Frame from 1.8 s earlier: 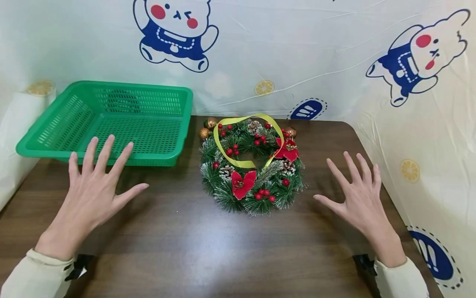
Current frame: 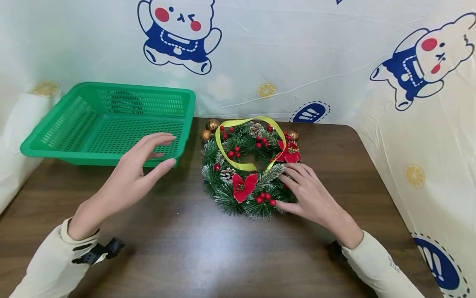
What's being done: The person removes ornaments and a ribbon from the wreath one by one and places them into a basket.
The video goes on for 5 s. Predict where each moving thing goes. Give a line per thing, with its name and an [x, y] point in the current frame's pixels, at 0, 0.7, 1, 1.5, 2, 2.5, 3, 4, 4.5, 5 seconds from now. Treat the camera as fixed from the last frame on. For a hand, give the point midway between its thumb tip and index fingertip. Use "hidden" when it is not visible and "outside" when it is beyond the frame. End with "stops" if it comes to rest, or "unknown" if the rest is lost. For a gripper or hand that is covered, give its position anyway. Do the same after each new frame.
green Christmas wreath with red decorations: [253, 168] [262, 176] [269, 181] stops
small glittery gold ball ornament: [206, 135] [212, 146] [217, 155] [220, 160] [220, 160] [221, 163] [221, 159] [227, 153] [222, 145] [216, 136]
shiny gold ball ornament: [213, 126] [216, 135] [220, 143] [222, 147] stops
left hand: [167, 151] [200, 153] [203, 151] [204, 151] [208, 157] [212, 160] [213, 158] [217, 151] [212, 144] [207, 135]
right hand: [269, 190] [288, 200] [300, 200] [306, 198] stops

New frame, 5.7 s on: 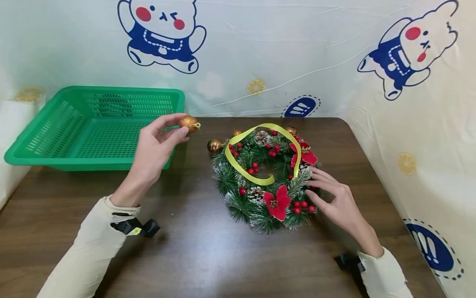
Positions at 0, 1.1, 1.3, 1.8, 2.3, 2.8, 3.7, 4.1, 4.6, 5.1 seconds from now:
small glittery gold ball ornament: [189, 124] [128, 117] [125, 117] [126, 121] [147, 156] stops
left hand: [180, 122] [116, 117] [113, 116] [114, 120] [112, 120] [111, 120] [119, 121] [124, 121] [136, 123] [152, 122]

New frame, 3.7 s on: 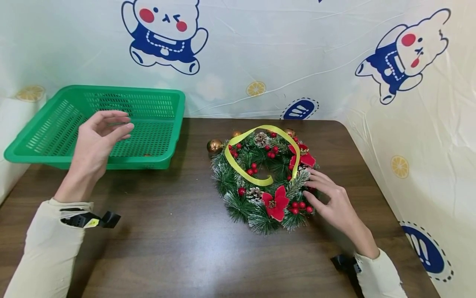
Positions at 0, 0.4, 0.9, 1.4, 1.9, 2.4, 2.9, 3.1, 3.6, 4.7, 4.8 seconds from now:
left hand: [120, 120] [125, 120] [137, 123] [154, 121] [166, 122] [181, 124] [196, 130] [199, 133] [206, 139] stops

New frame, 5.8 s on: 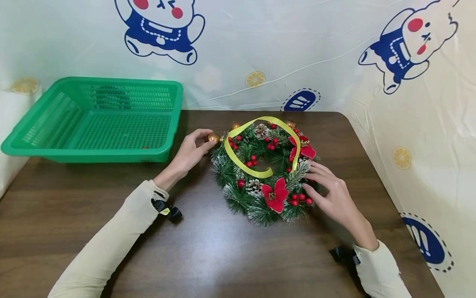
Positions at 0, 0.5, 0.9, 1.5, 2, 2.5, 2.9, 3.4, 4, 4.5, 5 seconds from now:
shiny gold ball ornament: [213, 138] [214, 137] [215, 135] [216, 136] [214, 133] [214, 129] [210, 124] [206, 120] [200, 114] [192, 110] [173, 108]
left hand: [206, 137] [208, 135] [208, 133] [209, 132] [207, 129] [207, 125] [202, 119] [197, 115] [191, 109] [182, 103] [162, 102]

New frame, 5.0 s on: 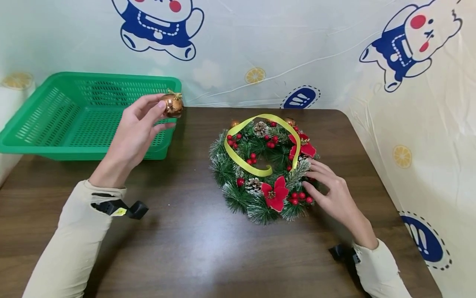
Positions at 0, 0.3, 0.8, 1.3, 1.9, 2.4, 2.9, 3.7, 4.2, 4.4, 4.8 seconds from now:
shiny gold ball ornament: [171, 105] [148, 103] [122, 103] [112, 109] [115, 128] [110, 136] [67, 125] stops
left hand: [159, 98] [139, 97] [116, 99] [109, 107] [112, 126] [110, 131] [111, 131] [120, 126] [124, 127] stops

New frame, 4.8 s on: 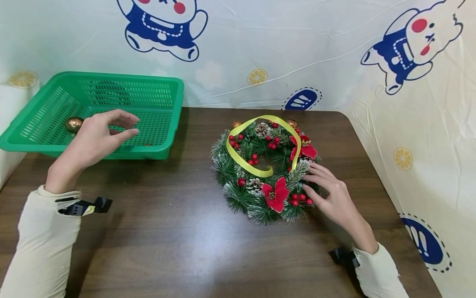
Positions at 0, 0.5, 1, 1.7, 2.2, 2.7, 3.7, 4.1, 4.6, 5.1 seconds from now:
small glittery gold ball ornament: [237, 126] [237, 126] [237, 126] [237, 126] [237, 126] [237, 126] [237, 131] [236, 129] [234, 119] [235, 114]
left hand: [130, 126] [137, 125] [166, 119] [213, 127] [223, 125] [225, 124] [231, 128] [230, 127] [228, 118] [228, 111]
right hand: [295, 184] [295, 185] [297, 187] [305, 188] [307, 189] stops

